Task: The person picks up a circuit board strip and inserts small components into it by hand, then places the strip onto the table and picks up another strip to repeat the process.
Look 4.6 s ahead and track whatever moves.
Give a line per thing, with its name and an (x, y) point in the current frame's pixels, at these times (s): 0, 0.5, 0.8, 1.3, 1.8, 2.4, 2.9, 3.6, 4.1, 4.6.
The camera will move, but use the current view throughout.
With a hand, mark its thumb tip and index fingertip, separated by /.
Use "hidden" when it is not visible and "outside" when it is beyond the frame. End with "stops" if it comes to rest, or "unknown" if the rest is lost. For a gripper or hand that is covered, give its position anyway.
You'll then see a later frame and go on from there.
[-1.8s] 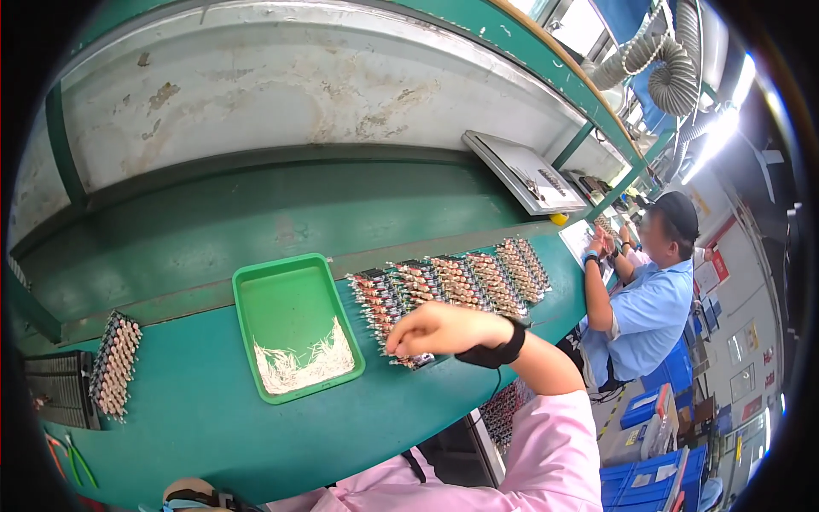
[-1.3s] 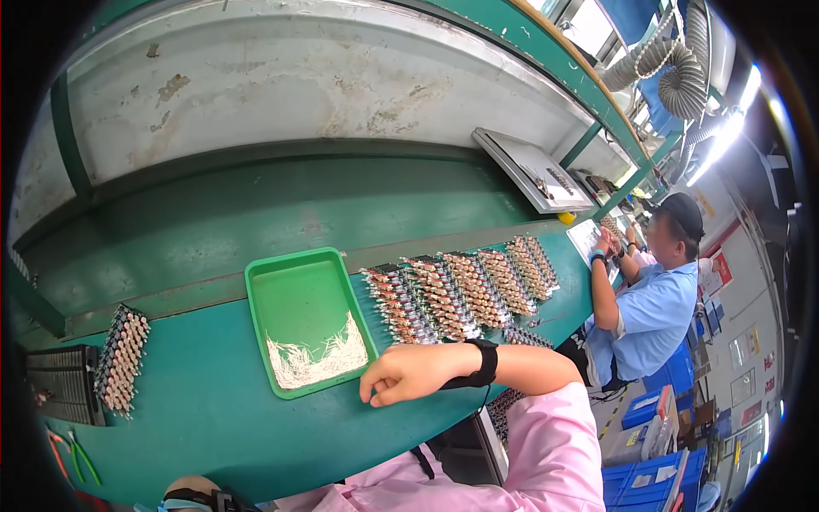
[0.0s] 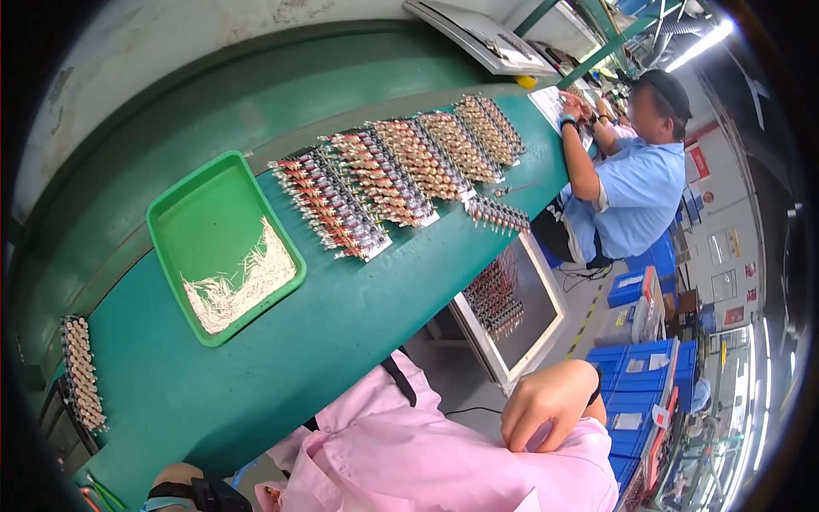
small circuit board piece with red wires: hidden hidden hidden hidden hidden hidden (67, 449) hidden (101, 478) (95, 476)
right hand: (534, 458)/(523, 454) (523, 473)/(523, 465) (530, 453)/(530, 427) (533, 412)/(522, 409) (376, 393)/(376, 392) (361, 369)/(361, 373) (354, 359)/(355, 363) (355, 357)/(357, 361) stops

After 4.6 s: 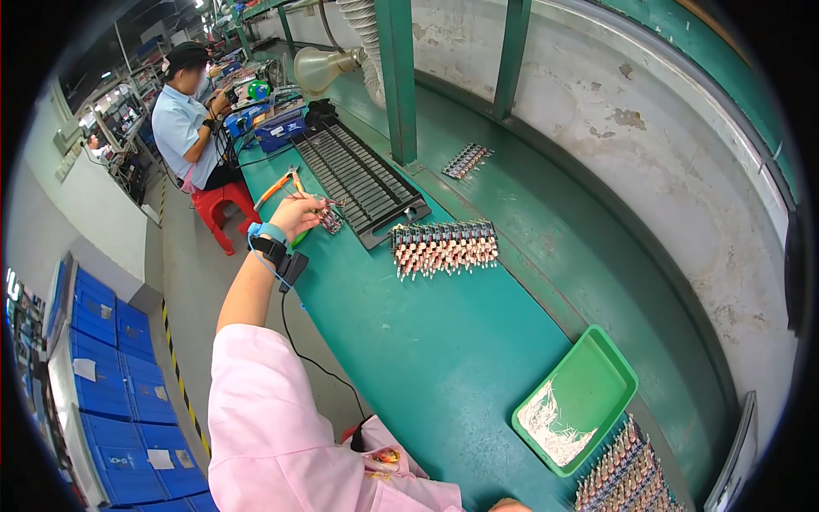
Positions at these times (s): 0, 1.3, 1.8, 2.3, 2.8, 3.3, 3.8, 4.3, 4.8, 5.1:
long circuit board strip with red wires: (467, 160) (467, 160) (467, 160) (467, 160) (467, 160) (467, 160) (548, 214) (563, 240) (634, 361) (641, 442)
small circuit board piece with red wires: (329, 219) (335, 204) stops
left hand: (320, 203)/(319, 201) (306, 195)/(301, 189) (318, 172)/(324, 174) (323, 184)/(328, 187) (313, 185)/(326, 182) (388, 196)/(398, 178) (539, 231)/(529, 212) (549, 234)/(542, 226) (588, 322)/(606, 291) (584, 385)/(620, 343)

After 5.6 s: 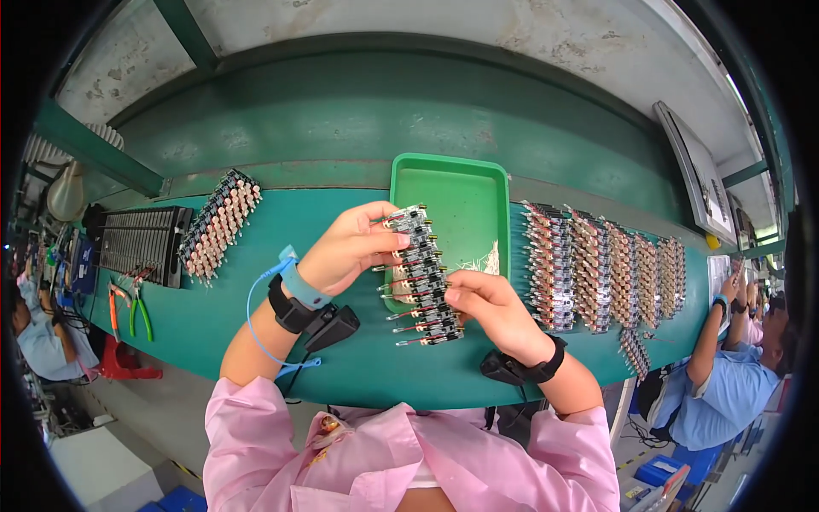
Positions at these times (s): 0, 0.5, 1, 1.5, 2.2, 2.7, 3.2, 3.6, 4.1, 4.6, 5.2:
long circuit board strip with red wires: (424, 275) (398, 277) (408, 292) (420, 312) (423, 317) (424, 319) (425, 319) (420, 331) (420, 323) (414, 327) (410, 330)
left hand: (409, 240)/(415, 223) (400, 237)/(404, 236) (412, 259)/(413, 259) (420, 289)/(420, 277) (426, 300)/(425, 288) (428, 304)/(425, 292) (426, 302)/(426, 288) (425, 303)/(425, 290) (420, 287)/(420, 275) (421, 288)/(422, 278) (425, 290)/(423, 283)
right hand: (452, 293)/(441, 298) (466, 293)/(462, 285) (465, 280)/(462, 276) (468, 281)/(470, 278) (462, 291)/(469, 288) (466, 289)/(469, 288) (465, 287)/(468, 286) (466, 286)/(467, 282) (473, 284)/(472, 275) (457, 301)/(453, 292) (458, 301)/(452, 290)

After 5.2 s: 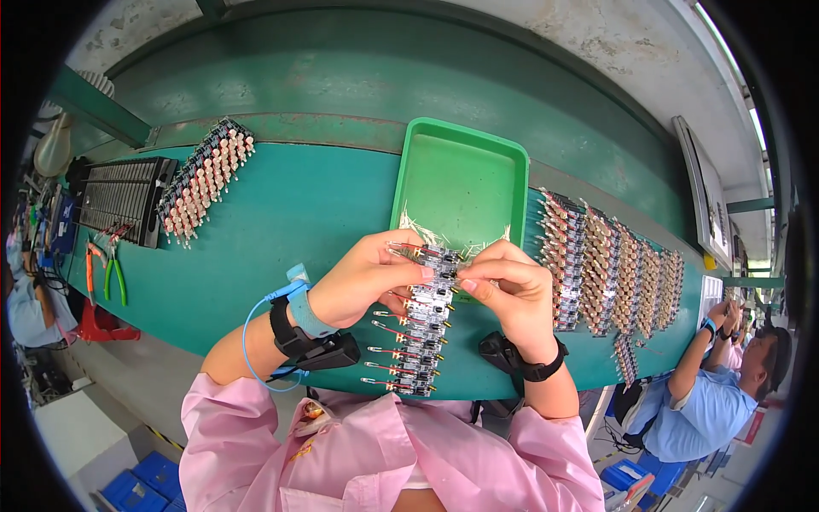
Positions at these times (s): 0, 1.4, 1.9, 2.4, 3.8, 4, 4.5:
long circuit board strip with red wires: (425, 321) (426, 321) (428, 312) (429, 313) (427, 315) (423, 301) (425, 283)
left hand: (432, 270)/(429, 263) (433, 274)/(432, 265) (430, 266)/(431, 254) (432, 268)/(433, 254) (430, 270)/(434, 257) (420, 250)/(429, 246) (415, 236)/(419, 244)
right hand: (465, 286)/(461, 274) (476, 278)/(471, 267) (477, 283)/(471, 271) (468, 288)/(479, 273) (467, 283)/(482, 257) (488, 269)/(488, 256) (482, 272)/(478, 266)

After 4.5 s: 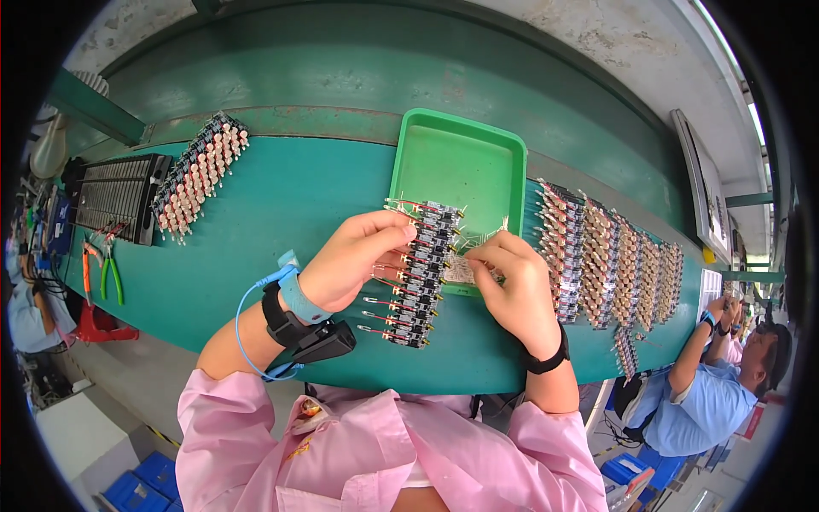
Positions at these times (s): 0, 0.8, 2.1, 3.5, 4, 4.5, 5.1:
long circuit board strip with red wires: (422, 275) (433, 285) (432, 290) (435, 288) (434, 288) (426, 268) (424, 273)
left hand: (411, 228)/(416, 236) (417, 230)/(425, 237) (412, 232)/(428, 237) (420, 236)/(426, 243) (423, 243)/(427, 246) (408, 224)/(414, 228) (411, 226)/(417, 227)
right hand: (480, 264)/(476, 258) (467, 277)/(457, 260) (468, 281)/(457, 266) (478, 278)/(474, 271) (472, 276)/(469, 271) (475, 272)/(474, 259) (473, 266)/(474, 257)

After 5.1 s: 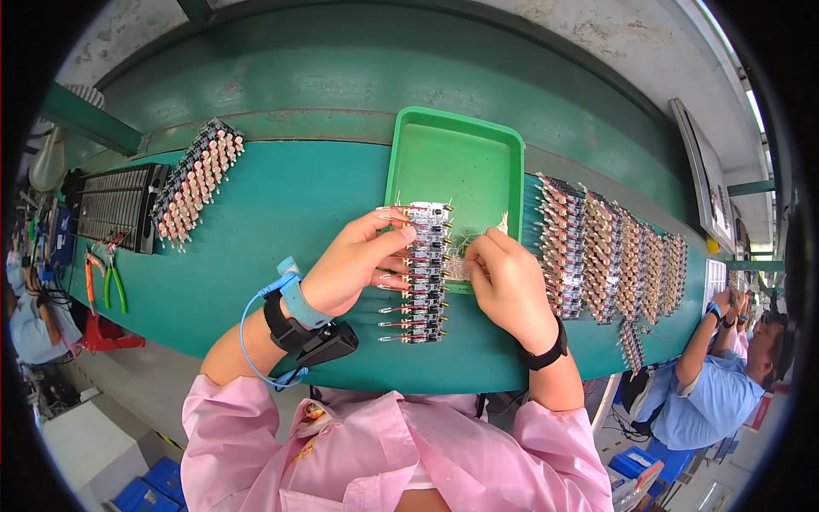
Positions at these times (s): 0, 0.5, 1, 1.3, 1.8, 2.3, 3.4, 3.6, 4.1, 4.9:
long circuit board strip with red wires: (425, 273) (409, 256) (416, 263) (418, 267) (420, 272) (421, 271) (408, 240) (406, 238) (401, 239) (418, 259)
left hand: (410, 226)/(416, 227) (381, 201)/(387, 203) (395, 210)/(396, 212) (399, 215)/(401, 216) (402, 219)/(408, 220) (404, 218)/(408, 220) (368, 195)/(391, 197) (363, 197)/(384, 198) (359, 194)/(383, 199) (393, 220)/(405, 221)
right hand: (474, 263)/(476, 255) (458, 260)/(463, 250) (473, 251)/(469, 241) (464, 273)/(460, 264) (456, 282)/(452, 272) (459, 278)/(454, 269) (400, 388)/(371, 355) (390, 387)/(355, 359) (384, 398)/(348, 387) (471, 257)/(470, 244)

